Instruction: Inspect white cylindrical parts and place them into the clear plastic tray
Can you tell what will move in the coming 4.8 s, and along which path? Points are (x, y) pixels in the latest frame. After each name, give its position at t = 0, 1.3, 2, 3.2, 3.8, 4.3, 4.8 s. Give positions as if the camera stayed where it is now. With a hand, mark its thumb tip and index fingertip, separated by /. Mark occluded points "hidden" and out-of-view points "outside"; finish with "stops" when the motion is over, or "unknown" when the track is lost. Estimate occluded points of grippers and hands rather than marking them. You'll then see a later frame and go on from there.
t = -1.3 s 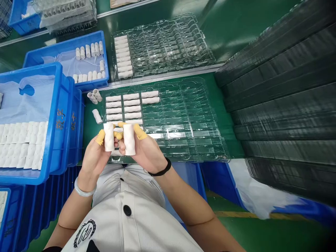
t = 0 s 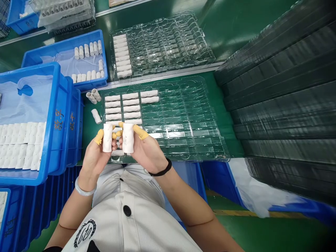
white cylindrical part: (107, 138) (152, 117) (151, 113) stops
white cylindrical part: (128, 138) (152, 104) (151, 107) stops
white cylindrical part: hidden hidden hidden hidden (84, 152) (96, 147) (95, 147)
white cylindrical part: hidden hidden hidden hidden (95, 153) (109, 145) (108, 146)
left hand: (102, 128)/(113, 131) (148, 121)/(153, 114) (112, 169)/(126, 142) unknown
right hand: (131, 123)/(120, 125) (154, 108)/(147, 101) (156, 116)/(150, 112) (130, 119)/(122, 115) (92, 155)/(91, 150) (106, 147)/(100, 139) (105, 146)/(99, 137)

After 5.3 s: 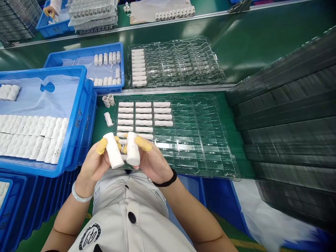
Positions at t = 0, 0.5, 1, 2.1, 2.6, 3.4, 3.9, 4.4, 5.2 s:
white cylindrical part: (113, 150) (117, 144) (117, 143) (116, 143) (117, 143) (120, 139) stops
white cylindrical part: (133, 148) (134, 144) (134, 143) (140, 146) (140, 146) (139, 151) (143, 147) stops
left hand: (109, 136)/(116, 138) (107, 138)/(117, 135) (108, 138)/(118, 136) (111, 131)/(123, 133) (113, 130)/(123, 141) (128, 138)/(124, 130) (115, 130)/(125, 133) (116, 131)/(127, 133) (116, 131)/(126, 135)
right hand: (132, 136)/(125, 140) (132, 134)/(125, 137) (132, 135)/(123, 137) (139, 135)/(133, 138) (140, 130)/(131, 129) (139, 129)/(121, 135) (142, 133)/(134, 142) (141, 131)/(131, 136) (145, 129)/(136, 132)

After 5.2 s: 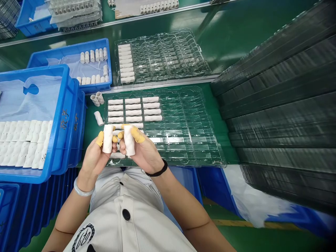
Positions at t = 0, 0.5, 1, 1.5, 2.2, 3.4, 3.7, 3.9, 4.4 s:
white cylindrical part: (108, 139) (108, 141) (111, 139) (117, 141) (121, 140) (120, 139) (117, 141) stops
white cylindrical part: (129, 141) (131, 141) (139, 138) (148, 135) (154, 132) (153, 134) (151, 135) (148, 135) (143, 135)
left hand: (104, 129)/(114, 133) (104, 131)/(116, 136) (109, 130)/(126, 134) (129, 131)/(133, 136) (136, 140)/(139, 125) (126, 130)/(134, 130) (122, 131)/(129, 134) (125, 133)/(127, 136) (121, 133)/(132, 131)
right hand: (130, 125)/(122, 129) (132, 129)/(126, 128) (140, 131)/(135, 129) (150, 139)/(143, 124) (155, 140)/(150, 125) (153, 127)/(146, 122) (151, 129)/(144, 123) (150, 127)/(142, 122) (140, 138)/(138, 129)

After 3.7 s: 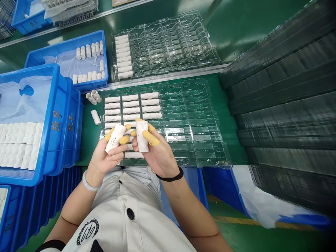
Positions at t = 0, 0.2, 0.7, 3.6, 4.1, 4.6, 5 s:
white cylindrical part: (116, 139) (115, 138) (114, 138) (142, 71) stops
white cylindrical part: (142, 137) (140, 136) (139, 134) (153, 123) stops
white cylindrical part: hidden hidden hidden hidden hidden (56, 165) (104, 144)
white cylindrical part: hidden hidden hidden hidden hidden (74, 164) (114, 144)
right hand: (142, 130)/(137, 123) (142, 128)/(135, 122) (136, 137)/(134, 128) (168, 98)/(164, 96) (160, 110)/(155, 109) (94, 153)/(88, 145) (112, 146)/(113, 145)

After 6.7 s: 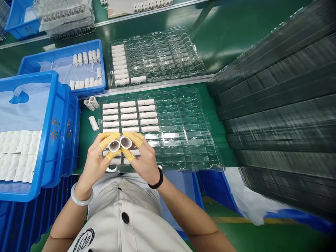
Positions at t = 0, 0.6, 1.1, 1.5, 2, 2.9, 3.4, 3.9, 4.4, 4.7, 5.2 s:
white cylindrical part: (114, 146) (110, 145) (109, 148) (108, 149) (106, 147) (106, 147) (107, 146) stops
white cylindrical part: (125, 143) (126, 143) (128, 147) (128, 148) (128, 149) (126, 149) (131, 149) (131, 151) (131, 149) (131, 148) (130, 146)
left hand: (118, 149)/(120, 137) (102, 137)/(110, 137) (102, 134)/(112, 139) (104, 135)/(116, 146) (102, 134)/(114, 144) (103, 134)/(115, 144) (101, 134)/(115, 143) (104, 134)/(115, 140) (105, 134)/(116, 141) stops
right hand: (124, 146)/(121, 135) (125, 137)/(122, 139) (127, 138)/(121, 142) (129, 142)/(120, 146) (130, 139)/(121, 145) (132, 133)/(116, 133) (132, 135)/(122, 135) (131, 138)/(124, 143) (134, 135)/(127, 140) (138, 128)/(124, 131) (136, 133)/(125, 131)

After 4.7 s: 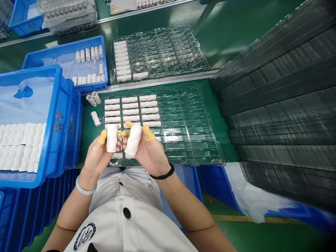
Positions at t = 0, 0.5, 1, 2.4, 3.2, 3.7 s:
white cylindrical part: (112, 138) (112, 139) (113, 138) (116, 139) (126, 138) (137, 132)
white cylindrical part: (133, 140) (132, 138) (138, 139) (137, 138) (149, 139) hidden
left hand: (108, 128)/(118, 134) (110, 127)/(118, 132) (108, 127)/(120, 132) (111, 129)/(125, 131) (123, 129)/(135, 133) (139, 132)/(139, 125)
right hand: (140, 121)/(126, 124) (138, 126)/(127, 124) (142, 122)/(131, 126) (142, 128)/(133, 124) (148, 138)/(143, 129) unknown

